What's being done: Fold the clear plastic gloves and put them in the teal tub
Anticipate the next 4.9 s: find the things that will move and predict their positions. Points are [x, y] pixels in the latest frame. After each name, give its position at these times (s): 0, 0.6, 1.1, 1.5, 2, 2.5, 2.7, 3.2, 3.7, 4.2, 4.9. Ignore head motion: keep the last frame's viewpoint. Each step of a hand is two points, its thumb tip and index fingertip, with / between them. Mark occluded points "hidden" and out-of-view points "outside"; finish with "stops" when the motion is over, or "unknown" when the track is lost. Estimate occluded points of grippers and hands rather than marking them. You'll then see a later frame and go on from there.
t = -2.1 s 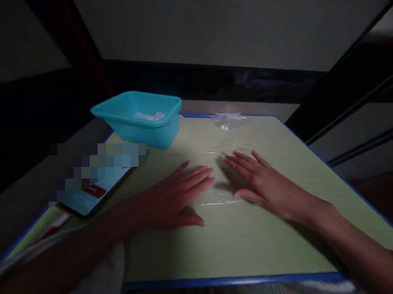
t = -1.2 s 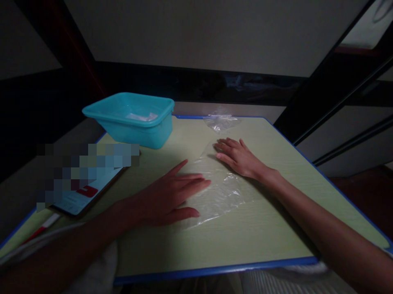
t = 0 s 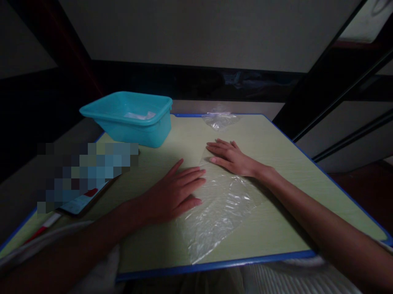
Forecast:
left hand: [199, 200]/[205, 185] [199, 199]/[205, 183] [198, 199]/[204, 183] [198, 199]/[206, 171] [197, 197]/[207, 172] [202, 206]/[214, 193] [203, 205]/[212, 193] [201, 206]/[209, 194] [200, 205]/[212, 188] [188, 179]/[198, 175] [191, 184]/[198, 181]
right hand: [208, 160]/[203, 149] [218, 150]/[214, 150] [231, 170]/[220, 161] [219, 161]/[216, 167] [232, 167]/[235, 172] [255, 158]/[251, 162] [254, 166]/[248, 169] [229, 155]/[221, 146] [223, 158]/[213, 148] [261, 248]/[262, 252] [269, 262]/[263, 261]

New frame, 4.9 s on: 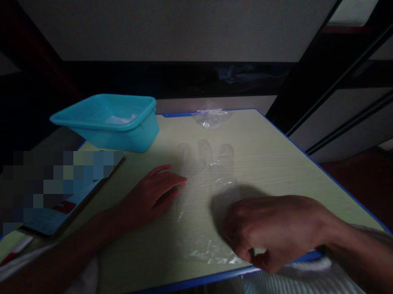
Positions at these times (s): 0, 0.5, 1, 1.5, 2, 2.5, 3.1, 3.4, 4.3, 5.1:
clear plastic glove: [208, 198] [207, 199] [208, 199] [207, 198] [207, 196] [209, 190] [208, 182] [208, 185] [206, 189] [206, 188]
left hand: [178, 191]/[186, 187] [177, 189]/[186, 186] [177, 191]/[188, 189] [178, 191]/[187, 188] [177, 213]/[195, 188] [187, 238]/[202, 198] [183, 208]/[200, 201] [183, 216]/[205, 206] [185, 216]/[196, 201] [177, 188]/[187, 185]
right hand: [263, 269]/[256, 269] [266, 269]/[262, 272] [262, 267]/[254, 269] [254, 260]/[253, 265] [255, 241]/[262, 254] [249, 211]/[252, 214] [244, 225]/[239, 196] [232, 218]/[218, 194] [231, 208]/[217, 195] [233, 198]/[218, 190]

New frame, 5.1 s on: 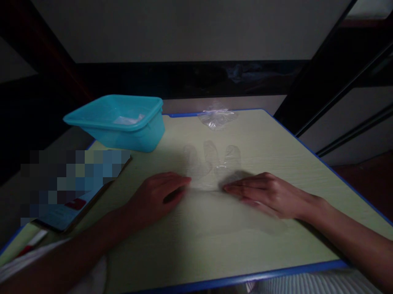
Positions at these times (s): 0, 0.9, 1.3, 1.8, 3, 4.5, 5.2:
clear plastic glove: [212, 189] [212, 161] [211, 165] [212, 164] [211, 171] stops
left hand: [183, 189]/[193, 186] [189, 175]/[186, 158] [188, 174]/[185, 156] [188, 174]/[184, 156] [188, 185]/[183, 162] [207, 221]/[214, 184] [206, 221]/[218, 190]
right hand: [241, 202]/[224, 192] [228, 160]/[227, 175] [234, 172]/[234, 154] [236, 175]/[238, 160] [237, 179]/[232, 156] [217, 201]/[210, 165] [226, 194]/[220, 158]

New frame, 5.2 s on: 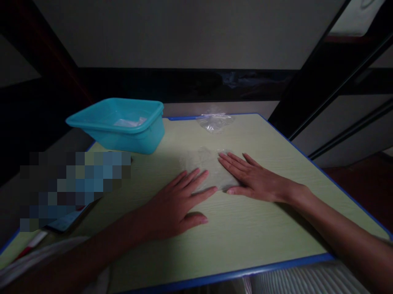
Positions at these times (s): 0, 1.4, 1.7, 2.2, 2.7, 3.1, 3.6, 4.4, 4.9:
clear plastic glove: [209, 169] [208, 170] [208, 167] [209, 166] [208, 165] [207, 164] [208, 163] [210, 162] [221, 167]
left hand: [205, 220]/[217, 190] [192, 193]/[202, 182] [191, 194]/[202, 182] [195, 188]/[203, 181] [185, 188]/[202, 179] [191, 182]/[200, 180] [189, 180]/[200, 178] [188, 178]/[193, 174] [186, 174]/[195, 171]
right hand: [224, 194]/[218, 160] [238, 185]/[229, 188] [238, 182]/[228, 182] [239, 180]/[229, 179] [239, 179]/[230, 179] [238, 179]/[230, 180] [239, 179]/[235, 182] [240, 171]/[236, 173] [253, 159]/[250, 160]

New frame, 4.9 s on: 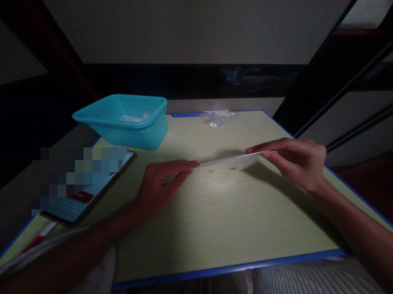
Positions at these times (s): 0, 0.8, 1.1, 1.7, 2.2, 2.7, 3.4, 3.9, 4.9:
clear plastic glove: [226, 163] [244, 193] [225, 200] [210, 184] [207, 185] [206, 185] [204, 184] [197, 185] [190, 186]
left hand: [190, 169]/[199, 167] [180, 175]/[190, 175] [181, 163]/[183, 165] [186, 165]/[186, 168] [177, 159]/[175, 148] [178, 166]/[179, 152] [179, 158]/[179, 146] [180, 156]/[180, 145] [184, 162]/[186, 148]

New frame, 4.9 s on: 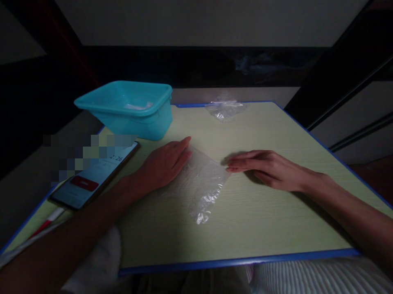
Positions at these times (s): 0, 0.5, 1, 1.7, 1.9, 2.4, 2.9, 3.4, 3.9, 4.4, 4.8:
clear plastic glove: [195, 178] [194, 180] [193, 180] [191, 182] [190, 183] [188, 183] [189, 180] [187, 181] [199, 173] [205, 171] [205, 171]
left hand: [190, 153]/[191, 139] [190, 151]/[191, 139] [191, 151]/[192, 139] [192, 152]/[193, 140] [193, 154]/[195, 141] [201, 163]/[205, 148] [191, 152]/[197, 133] [183, 147]/[187, 132] [183, 149]/[188, 134] [209, 179]/[213, 158] [203, 188]/[205, 157]
right hand: [250, 168]/[227, 174] [247, 176]/[228, 181] [252, 173]/[230, 180] [242, 180]/[220, 185] [239, 189]/[217, 192] [234, 209]/[213, 209] [216, 194]/[206, 151] [209, 204]/[200, 152] [222, 196]/[211, 148] [225, 195]/[215, 147] [225, 195]/[215, 147]

